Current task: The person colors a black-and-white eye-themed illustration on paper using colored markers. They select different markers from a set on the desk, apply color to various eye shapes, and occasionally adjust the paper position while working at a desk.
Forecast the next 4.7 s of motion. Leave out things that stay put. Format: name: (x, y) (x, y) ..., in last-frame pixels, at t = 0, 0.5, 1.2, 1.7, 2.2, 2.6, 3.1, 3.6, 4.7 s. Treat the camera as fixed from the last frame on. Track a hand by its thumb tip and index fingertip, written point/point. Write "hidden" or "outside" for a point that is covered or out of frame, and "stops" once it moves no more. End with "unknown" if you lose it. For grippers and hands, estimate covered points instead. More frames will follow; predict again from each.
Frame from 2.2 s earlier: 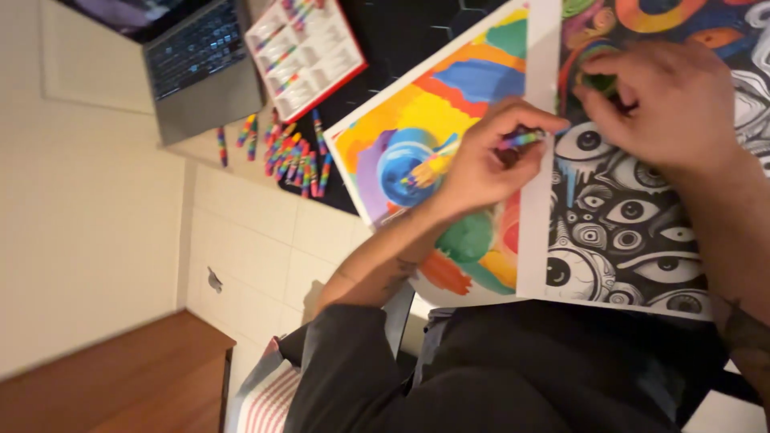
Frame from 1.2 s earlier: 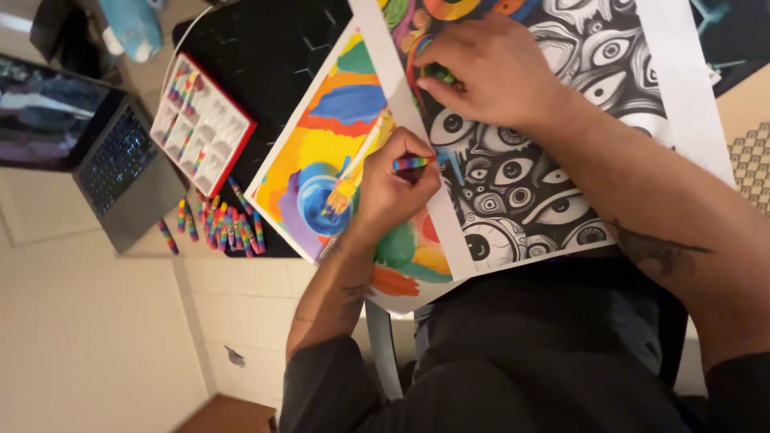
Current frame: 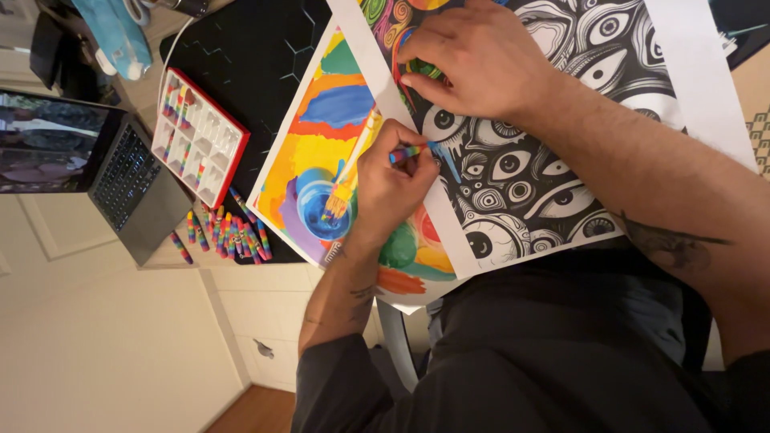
blue crayon with rainbow wrapper: (409, 153) (409, 157) (417, 162) (422, 160) (416, 155) (420, 160) (415, 157) (416, 160) (427, 177)
left hand: (431, 150)/(419, 146) (431, 152)/(418, 150) (443, 159)/(430, 153) (446, 160)/(433, 152) (439, 154)/(426, 148) (443, 159)/(430, 150) (437, 154)/(424, 150) (437, 155)/(424, 151) (449, 179)/(439, 172)

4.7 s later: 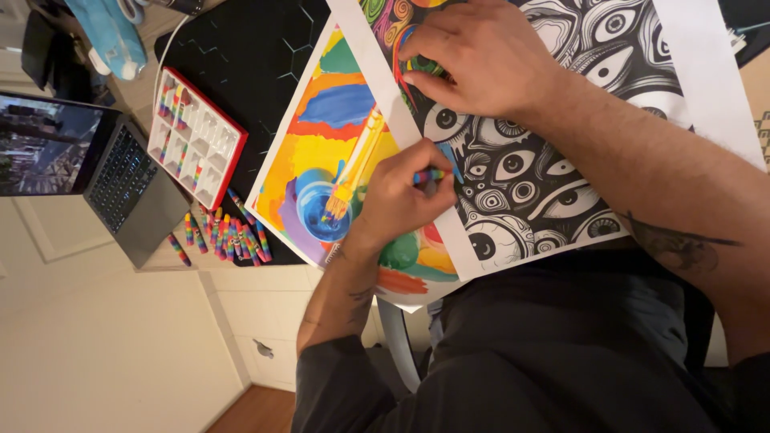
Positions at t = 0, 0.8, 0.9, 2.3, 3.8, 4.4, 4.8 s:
blue crayon with rainbow wrapper: (430, 176) (409, 156) (410, 156) (423, 151) (437, 146) (439, 143) (444, 140)
left hand: (452, 177)/(442, 170) (435, 153)/(423, 150) (433, 151)/(421, 148) (444, 146)/(433, 141) (460, 146)/(447, 137) (461, 143)/(452, 134) (466, 139)/(453, 131)
right hand: (416, 81)/(423, 61) (419, 77)/(425, 56) (419, 76)/(425, 55) (422, 70)/(428, 49) (423, 52)/(425, 27) (424, 48)/(426, 27) (424, 49)/(421, 21)

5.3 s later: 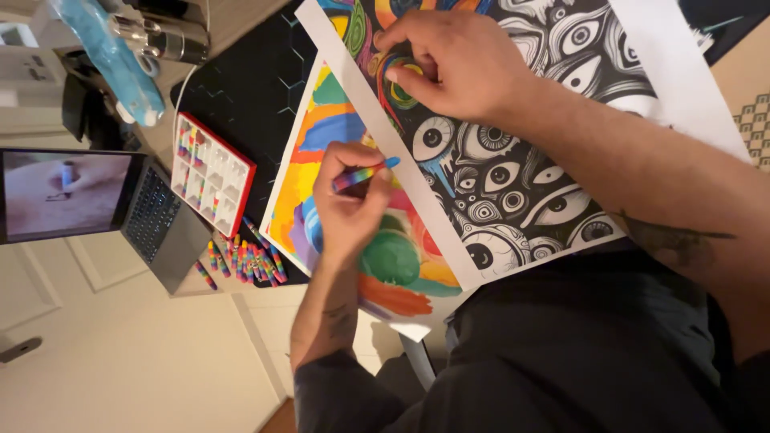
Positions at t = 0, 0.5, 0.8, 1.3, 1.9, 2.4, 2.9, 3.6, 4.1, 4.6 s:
blue crayon with rainbow wrapper: (365, 173) (403, 169) (406, 170) (411, 170) (350, 179) (413, 155) (419, 159) stops
left hand: (387, 171)/(373, 163) (428, 166)/(417, 160) (426, 165)/(415, 162) (432, 169)/(422, 164) (372, 186)/(359, 177) (432, 157)/(423, 145) (439, 157)/(427, 151) (441, 154)/(428, 146) (445, 158)/(432, 149) (442, 162)/(430, 150)
right hand: (398, 77)/(392, 47) (399, 73)/(392, 43) (399, 78)/(391, 47) (400, 72)/(390, 43) (391, 78)/(398, 55) (392, 67)/(385, 35) (391, 74)/(381, 45) (392, 75)/(383, 47) (394, 77)/(386, 47) (407, 77)/(408, 52)

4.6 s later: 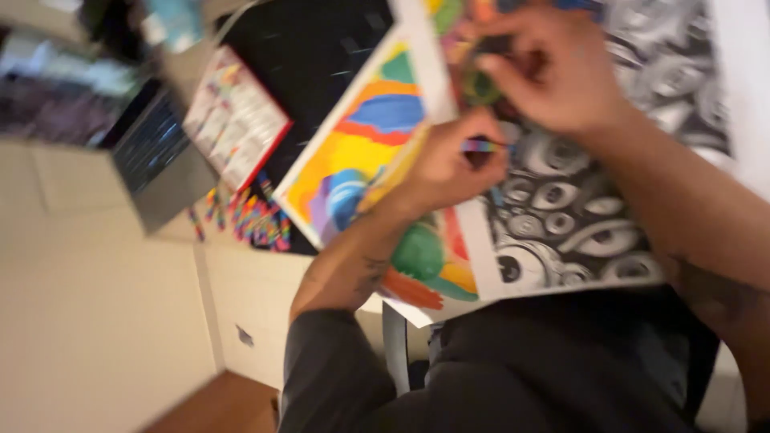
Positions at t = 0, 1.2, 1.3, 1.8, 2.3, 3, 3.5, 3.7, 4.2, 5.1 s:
blue crayon with rainbow wrapper: (484, 147) (479, 145) (477, 147) (479, 152) (477, 157) (476, 156) (474, 162) (472, 160) (475, 162) (476, 165)
left hand: (504, 157)/(496, 143) (501, 147)/(491, 138) (498, 147)/(490, 139) (496, 153)/(488, 145) (495, 160)/(487, 150) (496, 159)/(486, 151) (490, 163)/(486, 152) (489, 162)/(483, 152) (493, 169)/(488, 156) (494, 173)/(489, 162)
right hand: (489, 64)/(498, 39) (473, 52)/(474, 20) (469, 54)/(474, 27) (473, 59)/(472, 27) (473, 61)/(476, 35) (472, 63)/(485, 43) (473, 60)/(521, 59) (474, 61)/(520, 61) (474, 61)/(525, 61) (479, 62)/(517, 55)

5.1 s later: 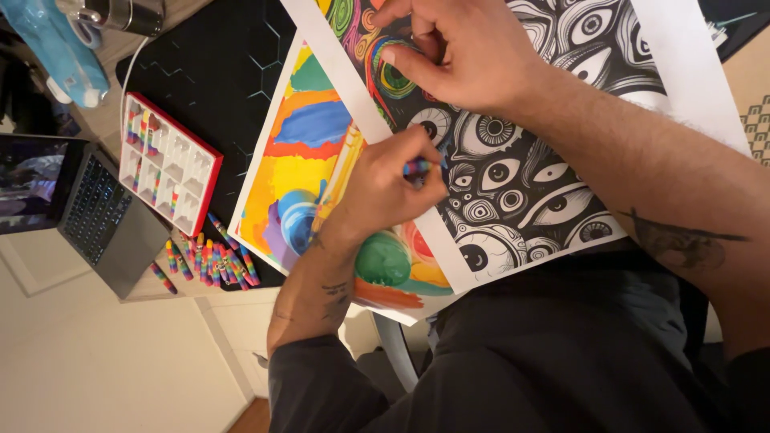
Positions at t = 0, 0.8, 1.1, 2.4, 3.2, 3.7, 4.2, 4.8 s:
left hand: (441, 172)/(432, 163) (436, 167)/(427, 158) (435, 156)/(422, 149) (438, 159)/(427, 150) (433, 160)/(420, 152) (432, 164)/(423, 157) (432, 168)/(424, 156) (430, 170)/(423, 159)
right hand: (402, 56)/(439, 44) (401, 57)/(418, 39) (398, 59)/(438, 47) (401, 55)/(445, 48) stops

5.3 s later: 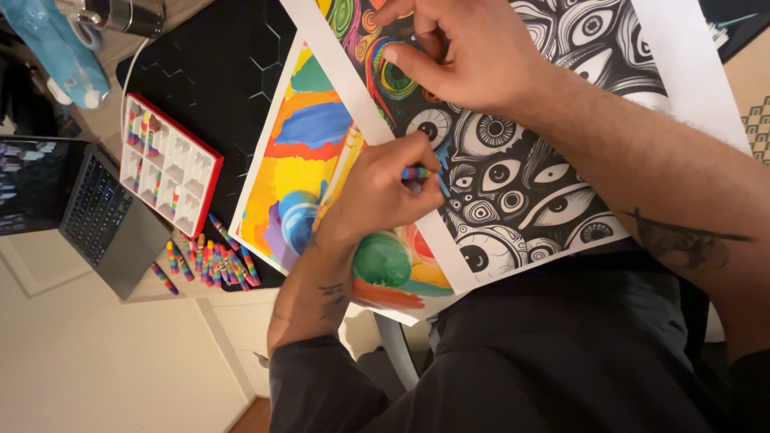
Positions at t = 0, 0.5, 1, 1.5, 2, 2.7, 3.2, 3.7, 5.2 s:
blue crayon with rainbow wrapper: (419, 173) (412, 164) (413, 162) (410, 155) (411, 162) (414, 165) (413, 155) (414, 155) (301, 154)
left hand: (437, 179)/(428, 168) (434, 170)/(426, 161) (432, 162)/(420, 154) (432, 160)/(420, 153) (431, 162)/(420, 155) (431, 161)/(420, 153) (436, 159)/(424, 149) (437, 160)/(427, 152) (322, 139)/(305, 139)
right hand: (402, 52)/(452, 46) (403, 54)/(445, 41) (399, 55)/(442, 39) (402, 55)/(451, 46) (401, 54)/(450, 45) (399, 54)/(451, 45) (401, 55)/(452, 46) (401, 56)/(450, 48) (408, 54)/(408, 25)

